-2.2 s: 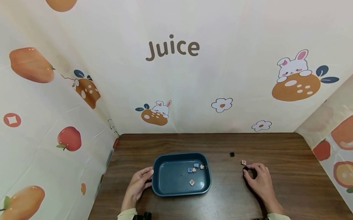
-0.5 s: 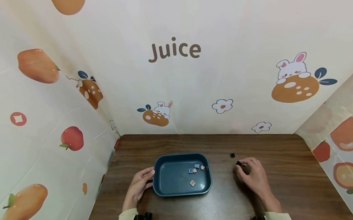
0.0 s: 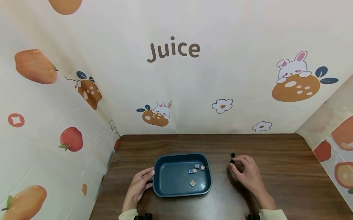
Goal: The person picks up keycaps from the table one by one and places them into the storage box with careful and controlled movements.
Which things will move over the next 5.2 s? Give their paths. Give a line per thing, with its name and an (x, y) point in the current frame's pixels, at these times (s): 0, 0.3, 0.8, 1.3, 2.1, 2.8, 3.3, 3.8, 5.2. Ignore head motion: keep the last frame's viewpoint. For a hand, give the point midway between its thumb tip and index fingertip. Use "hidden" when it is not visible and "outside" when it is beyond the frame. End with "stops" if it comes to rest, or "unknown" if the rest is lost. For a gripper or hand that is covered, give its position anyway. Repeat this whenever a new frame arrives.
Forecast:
black keycap: (232, 162) (228, 161) (222, 160) (218, 159) (209, 161) (204, 161) (199, 164) (197, 167) (204, 174)
right hand: (233, 164) (230, 164) (223, 162) (218, 161) (210, 163) (203, 164) (198, 168) (197, 170) (204, 167)

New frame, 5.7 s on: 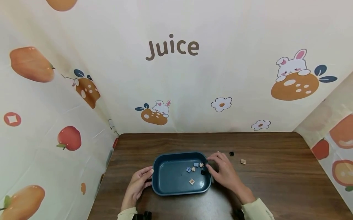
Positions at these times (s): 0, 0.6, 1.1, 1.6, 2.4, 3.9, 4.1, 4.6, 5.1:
right hand: (207, 165) (212, 164) (216, 164) (220, 163) (226, 163) (241, 163) stops

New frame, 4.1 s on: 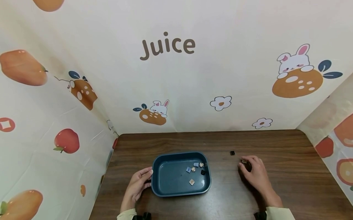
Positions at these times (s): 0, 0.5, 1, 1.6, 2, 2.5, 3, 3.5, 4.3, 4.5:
beige patterned keycap: (244, 161) (244, 161) (244, 161) (244, 161) (244, 161) (244, 161) (241, 162) (237, 161) (229, 159) (228, 159)
right hand: (243, 163) (243, 162) (244, 162) (246, 162) (246, 163) (245, 163) (243, 163) (239, 162) (230, 161) (229, 160)

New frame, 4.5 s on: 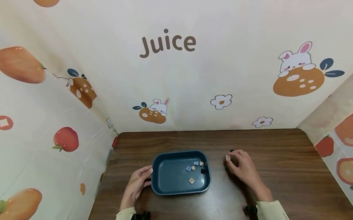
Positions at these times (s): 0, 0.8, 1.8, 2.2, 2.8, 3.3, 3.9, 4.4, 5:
beige patterned keycap: (228, 158) (223, 157) (212, 157) (209, 158) (203, 160) (200, 161) (196, 164) (196, 165) (199, 169)
right hand: (229, 159) (223, 158) (212, 159) (208, 160) (203, 162) (199, 163) (195, 166) (195, 167) (200, 163)

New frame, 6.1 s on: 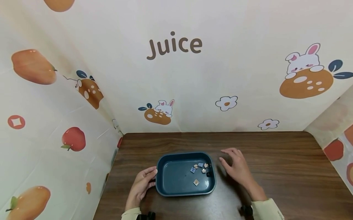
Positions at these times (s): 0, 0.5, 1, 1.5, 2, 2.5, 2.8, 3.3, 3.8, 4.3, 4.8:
right hand: (222, 157) (228, 156) (232, 156) (234, 156) (237, 155) stops

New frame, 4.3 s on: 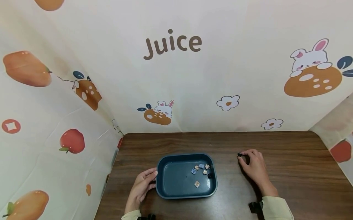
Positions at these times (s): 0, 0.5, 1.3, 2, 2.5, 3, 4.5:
black keycap: (239, 155) (239, 156) (229, 155) (217, 157) (210, 160) (205, 163) (200, 169)
right hand: (242, 158) (241, 158) (231, 159) (218, 160) (210, 164) (205, 166) (201, 172)

